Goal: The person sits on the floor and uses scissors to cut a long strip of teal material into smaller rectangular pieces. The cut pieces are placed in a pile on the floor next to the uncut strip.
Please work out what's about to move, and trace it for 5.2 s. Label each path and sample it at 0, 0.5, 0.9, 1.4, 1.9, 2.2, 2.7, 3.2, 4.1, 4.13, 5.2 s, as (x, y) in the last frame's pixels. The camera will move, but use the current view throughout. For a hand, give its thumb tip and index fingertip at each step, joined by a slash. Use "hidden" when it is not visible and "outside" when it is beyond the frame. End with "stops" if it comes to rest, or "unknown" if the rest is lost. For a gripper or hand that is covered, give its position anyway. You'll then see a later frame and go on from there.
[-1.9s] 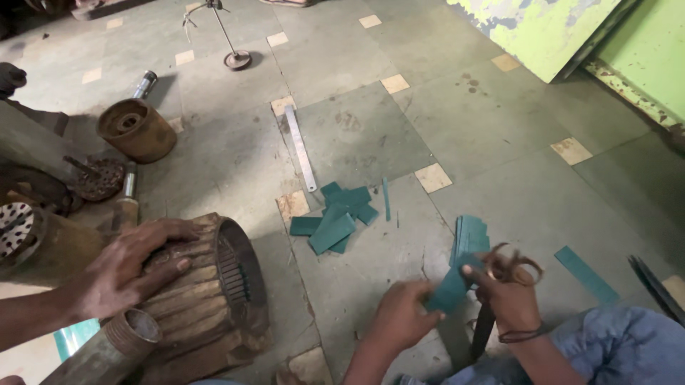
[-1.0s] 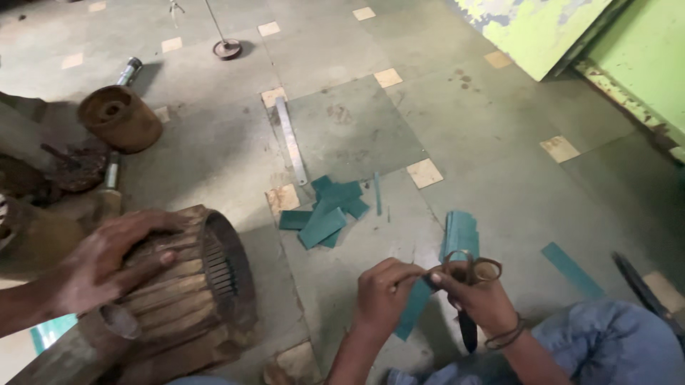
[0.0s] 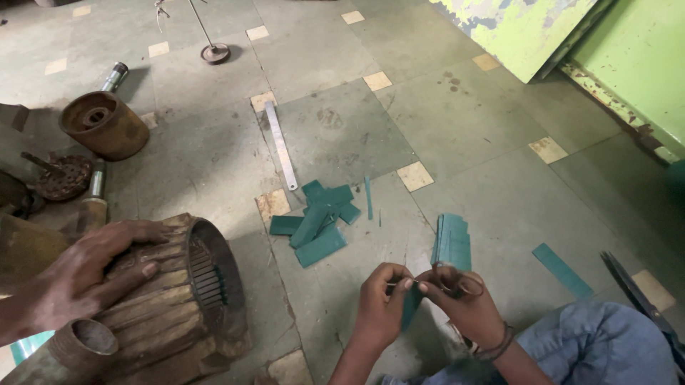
brass-handled scissors: (458, 302) (453, 303) (462, 298) (428, 283) (431, 279) (428, 274) (437, 279) (420, 341) (453, 292) (452, 292) (432, 282)
teal rectangular strip: (411, 304) (412, 320) (388, 304) (361, 286) (362, 288) (361, 286) (374, 287) (371, 284) (395, 273) (394, 271) (371, 284)
left hand: (408, 279)/(409, 280) (413, 288)/(413, 288) (377, 275)/(376, 274) (388, 313)/(385, 293) (393, 322)/(389, 303) (391, 318)/(388, 295) (383, 272)/(361, 262) (383, 281)/(366, 260) (385, 279)/(363, 262) (386, 281)/(365, 260) (377, 266)/(362, 240)
right hand: (421, 290)/(417, 286) (427, 292)/(426, 289) (449, 260)/(453, 254) (388, 280)/(388, 265) (396, 275)/(388, 254) (394, 275)/(392, 257) (402, 281)/(398, 270) (402, 350)/(396, 333) (423, 271)/(425, 270) (422, 271)/(424, 271) (396, 288)/(400, 279)

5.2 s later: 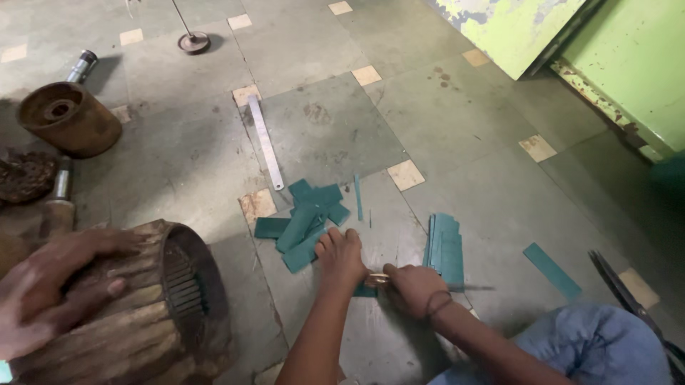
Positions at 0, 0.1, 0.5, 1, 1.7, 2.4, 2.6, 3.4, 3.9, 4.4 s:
brass-handled scissors: (423, 283) (422, 280) (412, 321) (425, 308) (425, 284) (407, 339) (404, 341) (412, 327) (419, 317) (442, 294)
teal rectangular strip: (361, 287) (361, 288) (363, 285) (350, 278) (349, 280) (323, 279) (292, 243) (299, 245) stops
teal rectangular strip: hidden hidden hidden hidden hidden hidden hidden (443, 278) (372, 273) (378, 301)
left hand: (366, 266)/(351, 240) (365, 263)/(352, 237) (377, 273)/(358, 251) (368, 299)/(371, 289) (376, 308)/(379, 296) (358, 271)/(363, 263) (332, 229)/(332, 221) (447, 245)/(445, 236) (354, 259)/(348, 238) (367, 277)/(358, 258)
right hand: (386, 290)/(390, 280) (386, 286)/(389, 276) (388, 326)/(387, 311) (393, 323)/(390, 309) (384, 275)/(382, 258) (394, 344)/(383, 329) (385, 348)/(380, 331) (376, 358)/(370, 342) (377, 313)/(377, 308) (413, 266)/(406, 257)

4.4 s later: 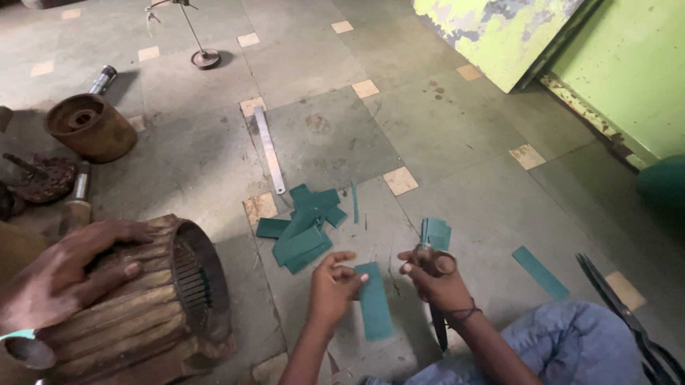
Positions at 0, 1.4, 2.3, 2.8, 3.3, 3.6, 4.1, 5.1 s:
teal rectangular strip: (374, 302) (391, 324) (400, 308) (386, 314) (390, 316) (393, 317) (343, 258) (347, 300)
left hand: (363, 278)/(355, 259) (385, 287)/(386, 285) (399, 299)/(392, 278) (384, 282)/(388, 277) (387, 282)/(387, 275) (387, 285)/(388, 280) (350, 277)/(349, 274) (372, 332)/(375, 309)
right hand: (407, 267)/(401, 259) (393, 287)/(393, 287) (405, 278)/(407, 266) (401, 280)/(404, 287) (398, 283)/(397, 281) (398, 282)/(398, 281) (410, 271)/(406, 258) (388, 297)/(383, 290)

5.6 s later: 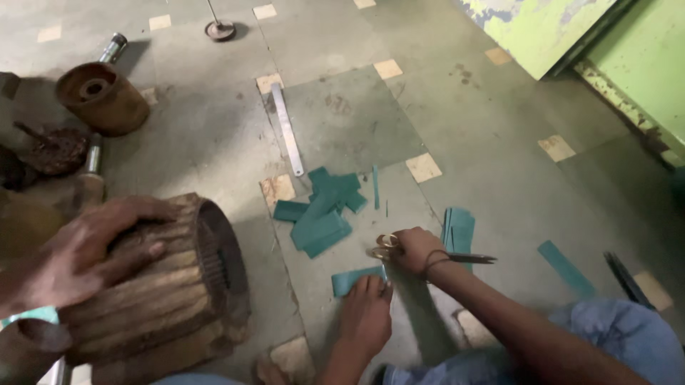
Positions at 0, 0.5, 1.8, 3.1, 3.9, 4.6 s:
brass-handled scissors: (429, 253) (430, 270) (433, 274) (454, 293) (441, 291) (443, 274)
teal rectangular strip: (359, 281) (374, 281) (375, 289) (398, 257) (396, 303) (378, 273)
left hand: (385, 305)/(389, 291) (379, 262)/(358, 248) (375, 257)/(373, 256) (387, 270)/(384, 266) (404, 272)/(400, 271) (378, 244)/(364, 226)
right hand: (391, 255)/(394, 251) (391, 275)/(391, 264) (397, 285)/(400, 276) (427, 272)/(431, 274) (418, 282)/(421, 266) (404, 278)/(400, 262)

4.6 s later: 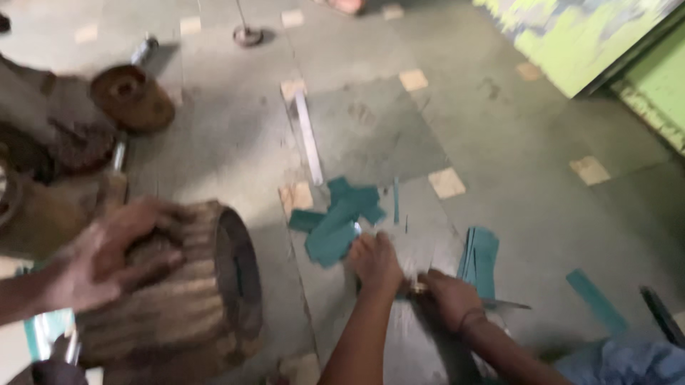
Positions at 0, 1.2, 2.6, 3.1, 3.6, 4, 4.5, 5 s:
brass-handled scissors: (462, 296) (463, 301) (445, 341) (448, 341) (451, 340) (468, 317) (477, 317) (486, 310)
teal rectangular strip: (394, 290) (384, 289) (328, 244) (337, 244) stops
teal rectangular strip: hidden hidden hidden (482, 282) (411, 290) (440, 335) stops
left hand: (395, 259)/(381, 239) (405, 327)/(407, 309) (377, 212)/(369, 206) (476, 262)/(479, 243) (408, 259)/(418, 245) (419, 300)/(418, 293) (436, 300)/(436, 296) (440, 303)/(437, 293)
right hand: (420, 297)/(417, 279) (419, 285)/(426, 280) (425, 343)/(418, 336) (420, 370)/(412, 358) (426, 360)/(424, 349) (439, 292)/(438, 300) (454, 290)/(452, 294) (451, 300)/(446, 297)

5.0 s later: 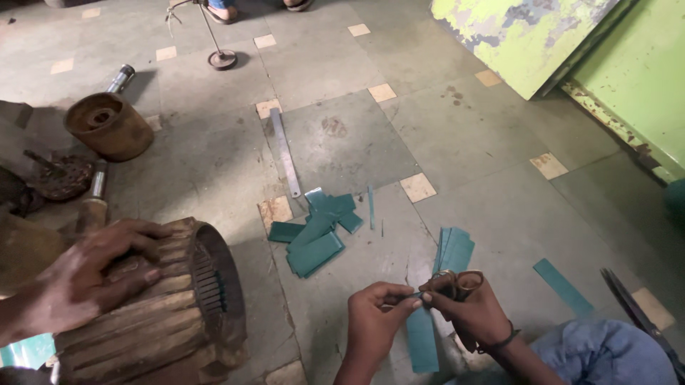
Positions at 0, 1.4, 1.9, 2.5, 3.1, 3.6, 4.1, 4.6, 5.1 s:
brass-handled scissors: (460, 305) (472, 302) (453, 311) (456, 311) (445, 302) (440, 309) (442, 288) (441, 300) (438, 349)
teal rectangular strip: (422, 335) (427, 310) (418, 336) (417, 337) (361, 291) (364, 299) (366, 302) (373, 299) (374, 294)
left hand: (417, 302)/(413, 292) (425, 315)/(413, 289) (408, 302)/(408, 295) (407, 302)/(406, 298) (387, 315)/(389, 308) (390, 325)/(392, 306) (390, 337)/(393, 314) (378, 279)/(365, 277) (385, 290)/(368, 268)
right hand: (426, 298)/(423, 295) (436, 286)/(436, 284) (422, 298)/(419, 299) (420, 303)/(416, 301) (417, 281)/(423, 290) (405, 307)/(408, 293) (410, 282)/(409, 264) (408, 303)/(410, 293) (409, 371)/(397, 348)

